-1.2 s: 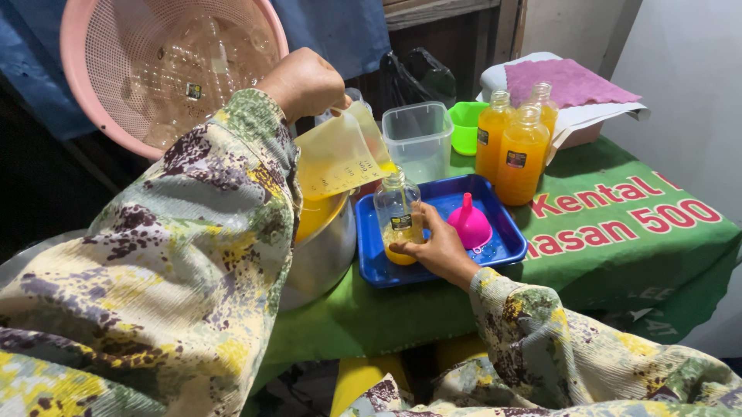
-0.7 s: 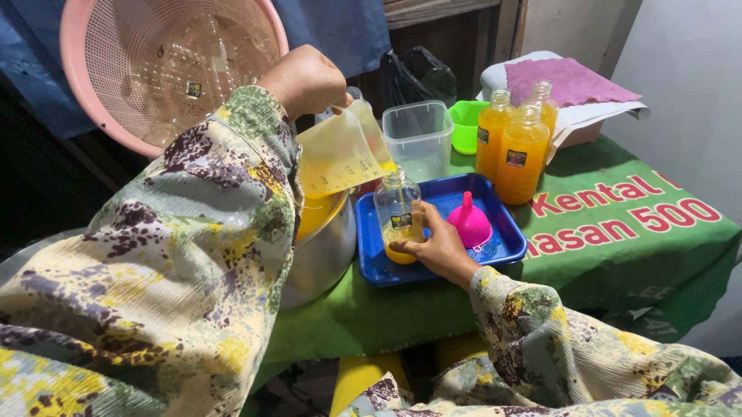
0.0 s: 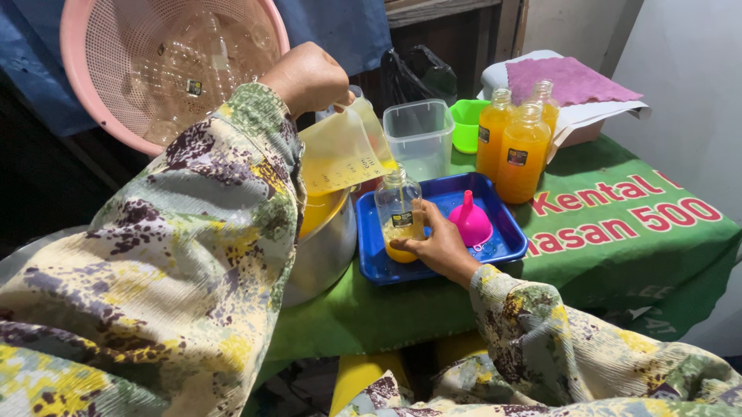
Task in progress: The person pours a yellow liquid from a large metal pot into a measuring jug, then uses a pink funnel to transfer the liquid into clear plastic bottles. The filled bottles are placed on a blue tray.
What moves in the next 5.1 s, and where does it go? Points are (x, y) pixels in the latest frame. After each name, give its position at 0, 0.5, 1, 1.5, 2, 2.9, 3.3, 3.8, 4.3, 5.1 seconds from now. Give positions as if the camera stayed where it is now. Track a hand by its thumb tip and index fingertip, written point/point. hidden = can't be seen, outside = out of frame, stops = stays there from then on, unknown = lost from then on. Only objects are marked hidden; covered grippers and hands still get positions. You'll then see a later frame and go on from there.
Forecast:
translucent plastic measuring jug: (344, 149) (341, 157) (385, 159) (391, 174) (395, 160) (396, 152) (396, 151) (395, 148) (395, 143) (397, 140)
clear plastic bottle with black label: (400, 218) (413, 215) (454, 209) (460, 198) (460, 198) (460, 198) (454, 206) stops
left hand: (349, 100)/(337, 94) (339, 103)/(329, 110) (374, 103)/(369, 112) (378, 118)/(376, 128) (370, 137)/(359, 104) (394, 199)/(373, 135) (390, 198)/(374, 133) (387, 197)/(376, 130) (385, 193)/(376, 122) (383, 190)/(374, 117)
right hand: (392, 243)/(414, 201) (407, 243)/(423, 202) (444, 237)/(463, 192) (404, 210)/(418, 185) (407, 181)/(406, 166) (461, 230)/(498, 199) (447, 238)/(469, 199) stops

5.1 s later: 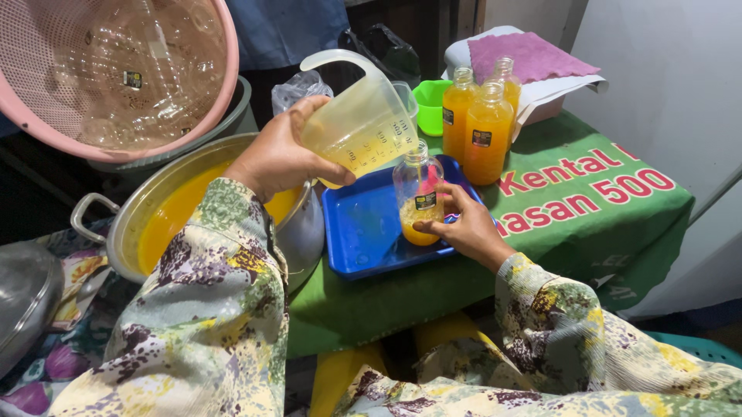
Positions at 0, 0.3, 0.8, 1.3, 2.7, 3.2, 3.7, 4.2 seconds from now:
translucent plastic measuring jug: (359, 127) (361, 126) (360, 125) (361, 126) (371, 121) (374, 118) (378, 116) (382, 115)
left hand: (348, 181)/(334, 104) (348, 180)/(336, 102) (347, 179)/(334, 99) (346, 178)/(344, 107) (350, 172)/(351, 96) (350, 170)/(356, 96) (349, 165)/(356, 82) (350, 161)/(360, 79)

